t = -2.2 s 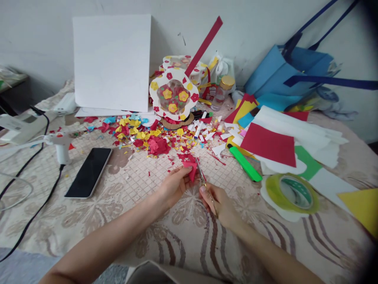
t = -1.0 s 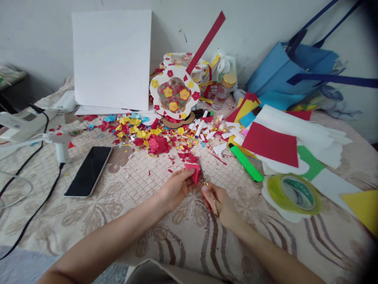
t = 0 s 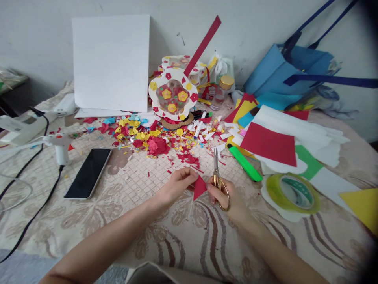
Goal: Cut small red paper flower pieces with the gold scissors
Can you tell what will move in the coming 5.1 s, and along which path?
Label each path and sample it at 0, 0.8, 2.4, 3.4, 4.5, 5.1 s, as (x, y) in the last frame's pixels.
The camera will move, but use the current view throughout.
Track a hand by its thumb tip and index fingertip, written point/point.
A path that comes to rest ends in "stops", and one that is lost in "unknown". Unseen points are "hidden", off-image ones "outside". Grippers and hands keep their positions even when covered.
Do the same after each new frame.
gold scissors: (217, 180) (210, 185) (209, 183) (216, 185) (223, 174) (220, 165)
small folded red paper piece: (199, 187) (191, 170) (191, 169) (197, 178) (200, 185) (205, 183)
left hand: (202, 177)/(198, 183) (196, 169)/(188, 172) (197, 169)/(187, 171) (200, 178)/(194, 180) (201, 176)/(195, 181) (203, 179)/(196, 179)
right hand: (207, 185)/(209, 190) (207, 194)/(213, 196) (206, 189)/(216, 192) (209, 189)/(213, 191) (213, 179)/(218, 185) (212, 182)/(210, 184)

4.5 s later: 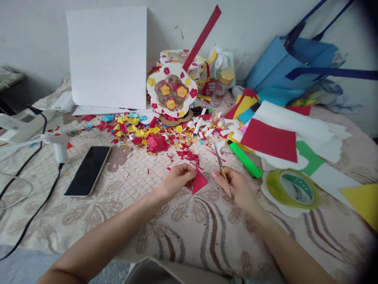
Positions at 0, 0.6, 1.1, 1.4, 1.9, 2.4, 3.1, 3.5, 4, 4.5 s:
gold scissors: (223, 170) (220, 162) stops
small folded red paper piece: (199, 181) (204, 180) (205, 181) (204, 180) (203, 182) (204, 184) (205, 180) (204, 177) stops
left hand: (201, 172)/(194, 177) (203, 175)/(195, 176) (208, 183)/(201, 183) (207, 182)/(202, 183) (204, 174)/(204, 184) (205, 176)/(199, 183) (192, 183)/(202, 177) (198, 181)/(204, 177) (204, 179)/(200, 181) (205, 178)/(198, 177)
right hand: (213, 176)/(217, 182) (211, 178)/(210, 180) (209, 179)/(210, 182) (210, 182)/(209, 178) (213, 182)/(207, 182) (207, 181)/(209, 184) (216, 176)/(210, 176) (214, 180)/(209, 174) (210, 178)/(213, 183) (207, 178)/(211, 184)

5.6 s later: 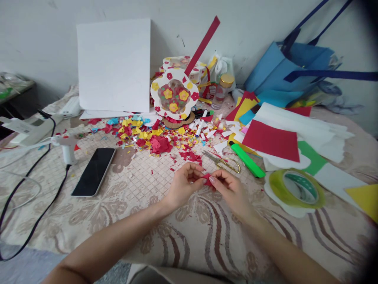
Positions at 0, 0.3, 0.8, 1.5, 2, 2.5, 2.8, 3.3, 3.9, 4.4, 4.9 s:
small folded red paper piece: (207, 180) (207, 180) (207, 180) (210, 181) (206, 179) (206, 182) (205, 177) (210, 172) (203, 171) (201, 175) (206, 174)
left hand: (207, 180)/(201, 172) (207, 181)/(201, 172) (207, 181)/(203, 173) (207, 178)/(201, 172) (205, 176)/(200, 171) (208, 177)/(202, 172) (214, 185)/(207, 183) (200, 164)/(206, 176) (207, 173)/(203, 177) (210, 181)/(205, 182) (206, 170)/(206, 183)
right hand: (210, 178)/(211, 183) (210, 178)/(210, 182) (211, 179)/(212, 183) (218, 172)/(214, 183) (210, 180)/(211, 185) (212, 179)/(212, 182) (212, 177)/(215, 182) (216, 172)/(219, 178) (211, 178)/(215, 185) stops

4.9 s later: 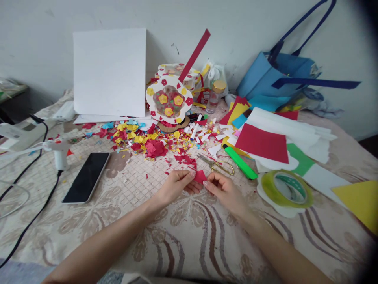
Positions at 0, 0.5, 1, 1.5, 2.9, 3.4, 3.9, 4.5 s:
left hand: (200, 173)/(200, 186) (201, 176)/(199, 185) (198, 178)/(191, 184) (192, 168)/(191, 179) (195, 183)/(197, 179) (203, 182)/(201, 187) (203, 184)/(201, 188) (202, 181)/(202, 186)
right hand: (204, 183)/(208, 187) (203, 183)/(208, 191) (209, 176)/(207, 188) (202, 185)/(206, 189) (214, 182)/(210, 182) (205, 184)/(205, 182) stops

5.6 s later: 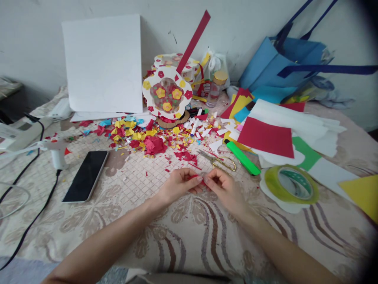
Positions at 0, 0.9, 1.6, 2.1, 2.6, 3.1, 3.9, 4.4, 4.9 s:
right hand: (205, 178)/(208, 183) (209, 179)/(206, 171) (211, 181)/(201, 177) (206, 176)/(209, 178) (206, 176)/(211, 180) (204, 178)/(208, 185) (203, 180)/(207, 187) (208, 174)/(206, 182) (207, 179)/(205, 180)

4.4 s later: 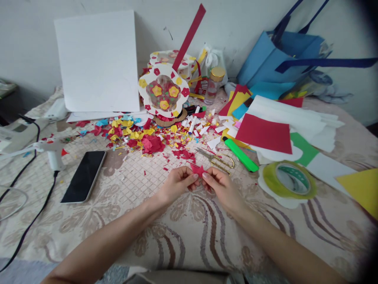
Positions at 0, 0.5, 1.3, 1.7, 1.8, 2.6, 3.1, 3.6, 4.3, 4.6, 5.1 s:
small folded red paper piece: (198, 170) (199, 172) (198, 175) (199, 176) (200, 176) (199, 177) (197, 178) (198, 177) (197, 176) (196, 176) (198, 179)
left hand: (202, 175)/(196, 181) (199, 174)/(199, 180) (202, 177)/(198, 182) (204, 178)/(201, 183) (204, 178)/(201, 183) (208, 184)/(202, 185) (206, 184)/(200, 186) (205, 178)/(203, 185) (203, 179)/(201, 184) (204, 179)/(201, 185) (205, 183)/(201, 186)

